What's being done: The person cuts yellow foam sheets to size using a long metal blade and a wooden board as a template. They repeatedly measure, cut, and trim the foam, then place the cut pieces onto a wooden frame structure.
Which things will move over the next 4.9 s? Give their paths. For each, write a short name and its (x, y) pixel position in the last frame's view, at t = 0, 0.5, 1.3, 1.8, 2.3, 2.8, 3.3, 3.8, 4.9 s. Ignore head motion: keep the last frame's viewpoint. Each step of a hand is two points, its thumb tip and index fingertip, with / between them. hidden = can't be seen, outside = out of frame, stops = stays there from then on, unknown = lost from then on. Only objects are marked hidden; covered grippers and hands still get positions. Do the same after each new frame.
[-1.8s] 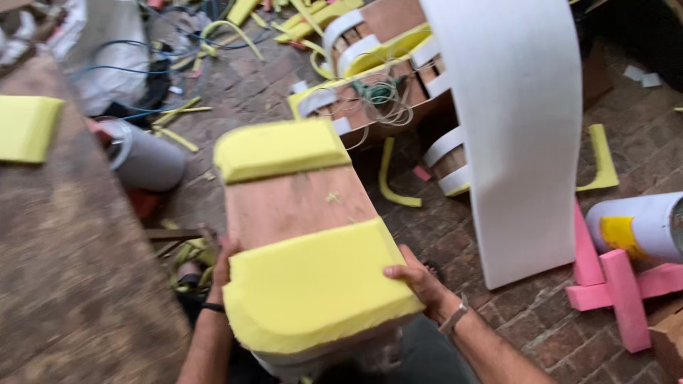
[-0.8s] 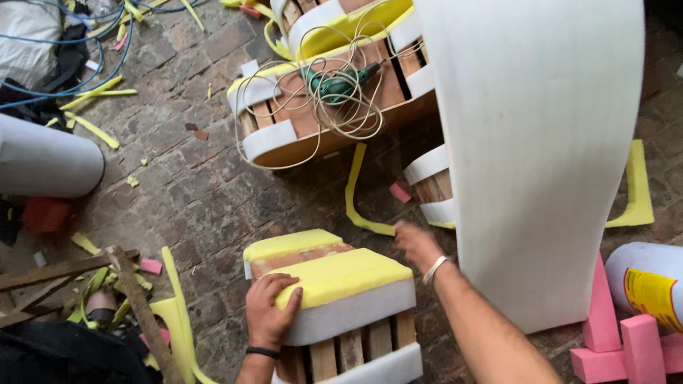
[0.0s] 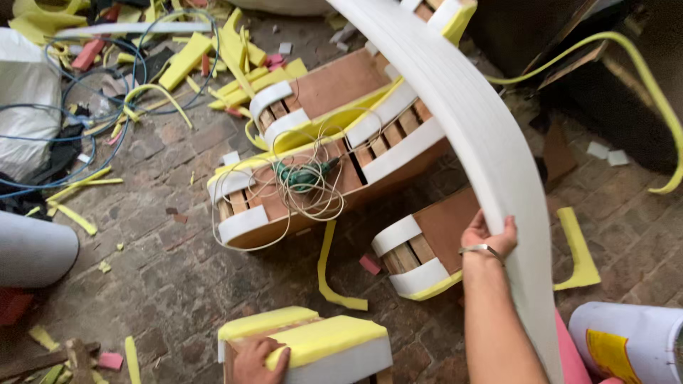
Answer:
wooden frame with two yellow foam pads: (306, 350) (312, 343) (371, 342) (397, 335) (413, 320) (463, 304) (460, 293) (460, 293) hidden
large white foam sheet: (486, 139) outside (290, 139) stops
wooden frame with yellow foam-covered side: (438, 240) (438, 240) (438, 240) (438, 240) (438, 240) (438, 240) (461, 187) (457, 190) outside
left hand: (285, 351)/(278, 344) (324, 338)/(307, 328) (382, 306)/(360, 300) (357, 322)/(337, 309) (361, 367)/(330, 355) (436, 366)/(418, 352) (417, 241)/(398, 238) (415, 245)/(396, 236) outside
right hand: (516, 214)/(507, 203) outside (421, 316)/(420, 297) (463, 319)/(465, 310) (468, 307)/(474, 293) (493, 217)/(503, 207) (497, 179)/(518, 160) (507, 153)/(512, 154) (280, 199)/(280, 199)

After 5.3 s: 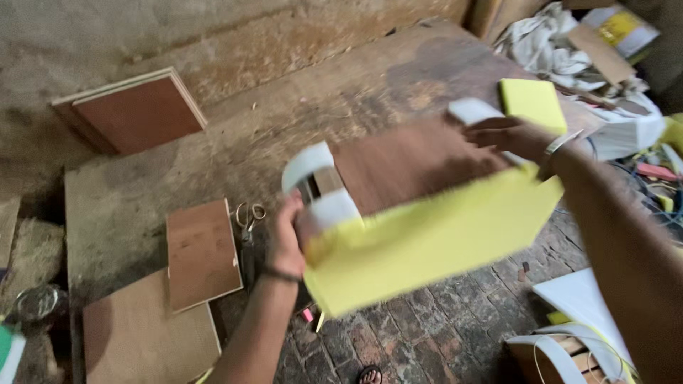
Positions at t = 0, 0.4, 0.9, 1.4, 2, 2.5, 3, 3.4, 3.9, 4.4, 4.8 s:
wooden frame with yellow foam-covered side: (422, 208) (415, 146) (427, 143) (418, 137) (382, 136) (405, 137) stops
brown plywood template board: (203, 254) (203, 254) (203, 254) (203, 254) (211, 243) (214, 225) (304, 132) (419, 129) (412, 126) (410, 115) (410, 115)
left hand: (292, 201)/(301, 189) (310, 182)/(303, 169) (298, 187)/(303, 199) (349, 173)/(310, 168) (226, 256)/(189, 259) (207, 252)/(201, 261) (296, 174)/(300, 179) (421, 150)/(380, 144) (406, 170)/(381, 157) (290, 260)/(276, 257) outside
right hand: (476, 141)/(463, 136) (400, 191)/(406, 154) (477, 105)/(497, 92) (438, 106)/(451, 81) (324, 219)/(322, 183) (323, 201)/(319, 170) (376, 156)/(373, 143) (453, 132)/(455, 121) (442, 136)/(444, 118) (329, 205)/(322, 189) (85, 324)/(63, 304)

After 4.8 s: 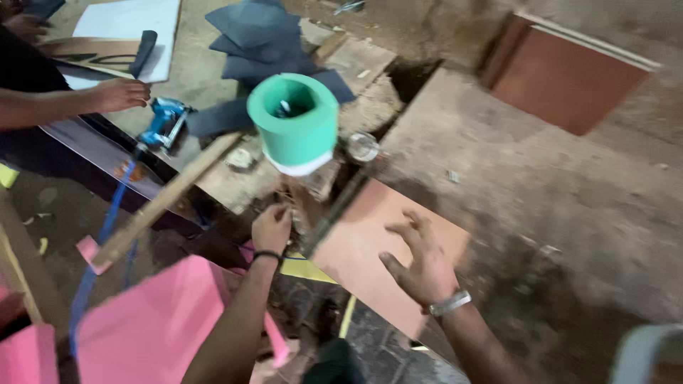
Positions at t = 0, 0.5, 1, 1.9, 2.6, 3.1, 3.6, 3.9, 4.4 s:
long metal blade: hidden hidden hidden hidden (228, 148) (459, 212) outside outside outside
long dark blue fabric strip: (261, 105) (261, 105) (261, 105) (274, 100) outside stops
left hand: (290, 210)/(286, 209) (266, 146)/(268, 141) (266, 143)/(268, 145) (221, 131)/(215, 125) (214, 166)/(217, 171) (419, 314)/(418, 308) outside outside outside
right hand: (382, 256)/(389, 227) (280, 157)/(293, 101) (338, 144)/(342, 125) (332, 146)/(337, 121) (328, 144)/(341, 121) (437, 285)/(428, 284) outside outside outside

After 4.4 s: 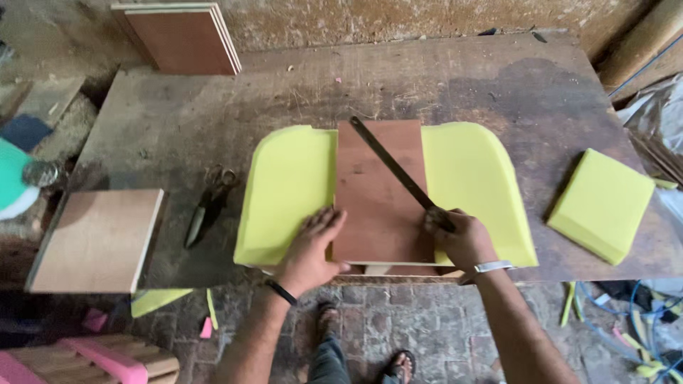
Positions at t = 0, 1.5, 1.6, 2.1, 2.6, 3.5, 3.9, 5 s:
long metal blade: (397, 171) (377, 230) (377, 233) (387, 231) (444, 147) (428, 161) (441, 282) (336, 145)
left hand: (350, 269)/(344, 212) (357, 269)/(354, 216) (355, 267)/(354, 216) (356, 270)/(350, 214) (400, 214)/(396, 189) (397, 198)/(398, 184) (398, 208)/(396, 190) (326, 169)/(331, 151)
right hand: (432, 227)/(434, 218) (430, 272)/(427, 219) (430, 271)/(425, 220) (438, 261)/(445, 227) (444, 204)/(453, 182) (435, 205)/(433, 181) (441, 332)/(446, 293) (339, 195)/(346, 172)

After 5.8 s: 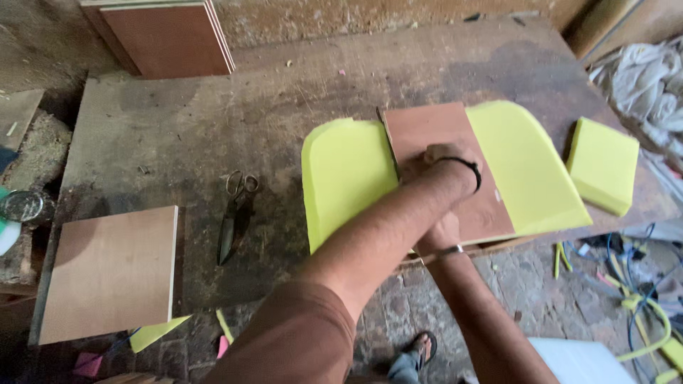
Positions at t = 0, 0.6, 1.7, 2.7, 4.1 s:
brown plywood template board: (448, 174) (455, 174) (328, 175) stops
long metal blade: (391, 153) (440, 327) (500, 149) stops
rectangular yellow foam cutout: hidden hidden (448, 180) (450, 161) (451, 144)
left hand: (473, 176)/(458, 150) (463, 227)/(450, 172) (309, 243)/(323, 216) (429, 200)/(425, 179) (435, 167)/(417, 121)
right hand: (402, 208)/(404, 202) outside/(477, 383) (551, 199)/(560, 179) (491, 194)/(479, 166) (479, 175)/(454, 109)

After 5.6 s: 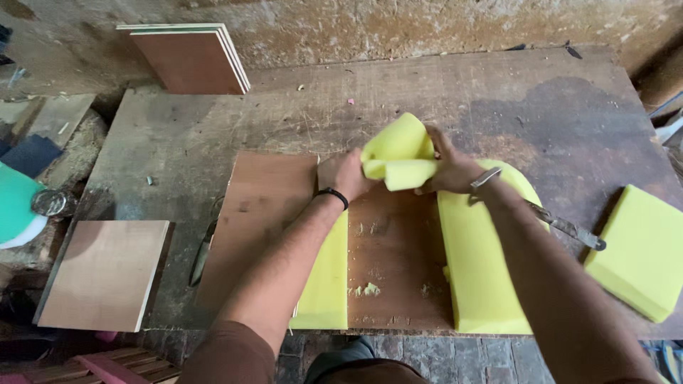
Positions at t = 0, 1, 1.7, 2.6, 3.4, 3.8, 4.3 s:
long metal blade: (555, 222) (392, 239) (376, 220) (446, 296) outside (631, 305) (453, 195)
rectangular yellow foam cutout: (399, 155) (313, 115) (310, 138) (378, 149) (525, 299) outside (608, 252)
left hand: (377, 176)/(361, 163) (292, 155)/(280, 127) (292, 174)/(288, 142) (344, 195)/(342, 162) (470, 346)/(511, 341) (578, 354)/(583, 312) (339, 274)/(314, 236)
right hand: (413, 191)/(424, 122) (396, 286)/(400, 261) (386, 266)/(394, 227) (452, 373)/(462, 330) outside outside/(648, 383) (469, 220)/(472, 202)

